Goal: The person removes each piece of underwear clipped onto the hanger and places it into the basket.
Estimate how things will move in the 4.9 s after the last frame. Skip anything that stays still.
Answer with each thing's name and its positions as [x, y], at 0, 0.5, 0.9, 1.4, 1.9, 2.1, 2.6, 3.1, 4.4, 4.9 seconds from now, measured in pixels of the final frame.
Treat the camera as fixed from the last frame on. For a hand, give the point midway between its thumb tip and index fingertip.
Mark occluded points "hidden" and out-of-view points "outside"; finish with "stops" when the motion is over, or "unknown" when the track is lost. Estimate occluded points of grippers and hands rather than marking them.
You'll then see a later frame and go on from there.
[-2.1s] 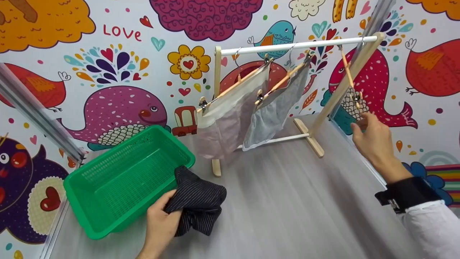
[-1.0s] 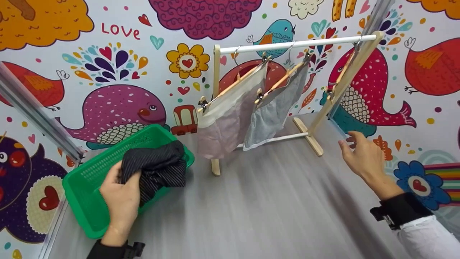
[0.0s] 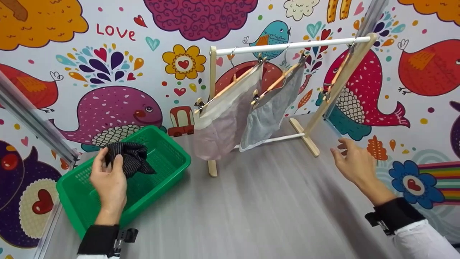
black striped underwear: [129, 158] [134, 176] stops
gray briefs with white trim: [271, 112] [271, 112] [271, 112] [271, 112] [271, 112] [271, 112] [271, 112] [271, 112] [281, 99] [286, 108]
wooden clip hanger: [280, 79] [280, 79] [280, 79] [280, 79] [280, 79] [280, 79] [280, 79] [280, 79] [292, 77] [300, 76]
left hand: [111, 155] [118, 157] [132, 157] [153, 160] [168, 170] [171, 174] [176, 178] [182, 182] [192, 187] [189, 187]
right hand: [335, 149] [332, 149] [335, 143] [329, 142] [320, 135] [315, 130] [297, 122] [274, 110] [286, 99] [307, 98]

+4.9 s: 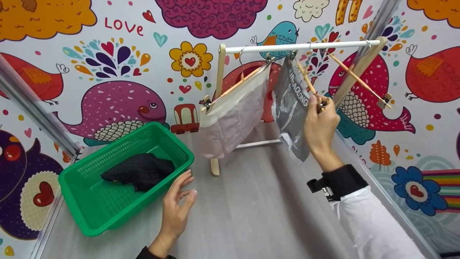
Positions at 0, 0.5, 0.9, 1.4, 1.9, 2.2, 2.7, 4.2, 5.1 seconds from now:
gray briefs with white trim: [293, 109] [305, 111] [312, 108] [314, 116] [310, 132] [311, 138] [307, 155] [277, 192] [274, 191]
wooden clip hanger: [307, 78] [319, 77] [326, 74] [331, 82] [325, 97] [326, 104] [319, 123] [280, 161] [275, 166]
left hand: [192, 184] [194, 177] [195, 173] [197, 167] [201, 163] [202, 162] [206, 158] [230, 159] [235, 178]
right hand: [314, 100] [332, 99] [341, 95] [354, 105] [366, 119] [371, 126] [369, 139] [329, 164] [318, 164]

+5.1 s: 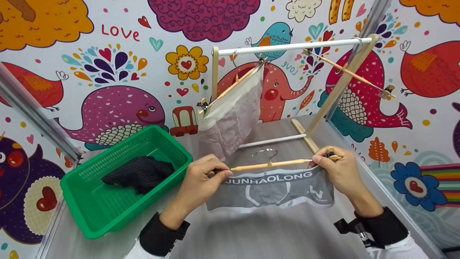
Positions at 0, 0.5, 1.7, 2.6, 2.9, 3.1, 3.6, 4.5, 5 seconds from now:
gray briefs with white trim: [270, 189] [266, 189] [259, 186] [259, 188] [260, 188] [261, 188] [232, 210] [229, 218] [230, 218]
right hand: [313, 162] [312, 159] [314, 154] [316, 153] [316, 154] [317, 153] [318, 152] [309, 158] [302, 168]

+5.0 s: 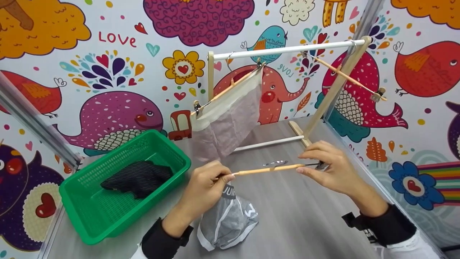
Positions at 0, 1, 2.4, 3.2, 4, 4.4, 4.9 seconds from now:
wooden clip hanger: [272, 169] [273, 168] [270, 169] [278, 160] [285, 148] [288, 141] [292, 136]
left hand: [234, 181] [233, 176] [225, 178] [223, 184] [220, 200] [227, 210] [229, 219]
right hand: [299, 169] [299, 172] [299, 172] [307, 167] [314, 160] [317, 156] [319, 152]

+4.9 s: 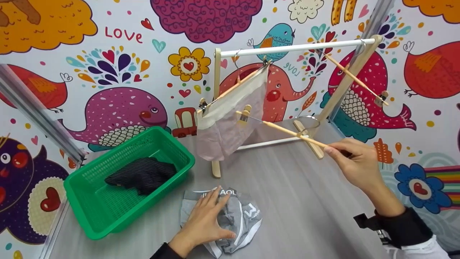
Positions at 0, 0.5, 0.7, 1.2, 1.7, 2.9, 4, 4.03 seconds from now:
gray briefs with white trim: [231, 219] [231, 219] [231, 219] [231, 219] [230, 221] [224, 219] [213, 197] [213, 196]
wooden clip hanger: [298, 135] [303, 123] [303, 122] [305, 121] [308, 116] [320, 95] [325, 78] [325, 78]
left hand: [232, 218] [230, 220] [230, 220] [231, 220] [229, 222] [216, 213] [200, 194] [198, 193]
right hand: [326, 153] [331, 146] [332, 144] [333, 143] [334, 137] [344, 115] [344, 94] [344, 93]

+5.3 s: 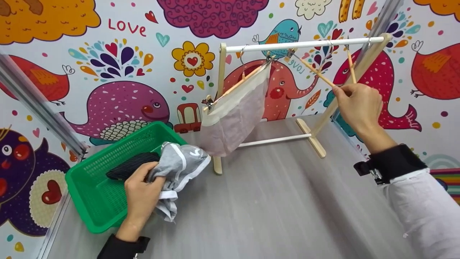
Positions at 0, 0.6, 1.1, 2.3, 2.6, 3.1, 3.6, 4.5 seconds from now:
gray briefs with white trim: [178, 170] [161, 163] [142, 164] [139, 183] [146, 180] stops
left hand: [162, 171] [141, 162] [121, 161] [116, 175] [123, 170] [148, 157] [175, 138] [210, 125]
right hand: [335, 89] [332, 95] [338, 94] [340, 102] [339, 107] [338, 111] [337, 118] [324, 132]

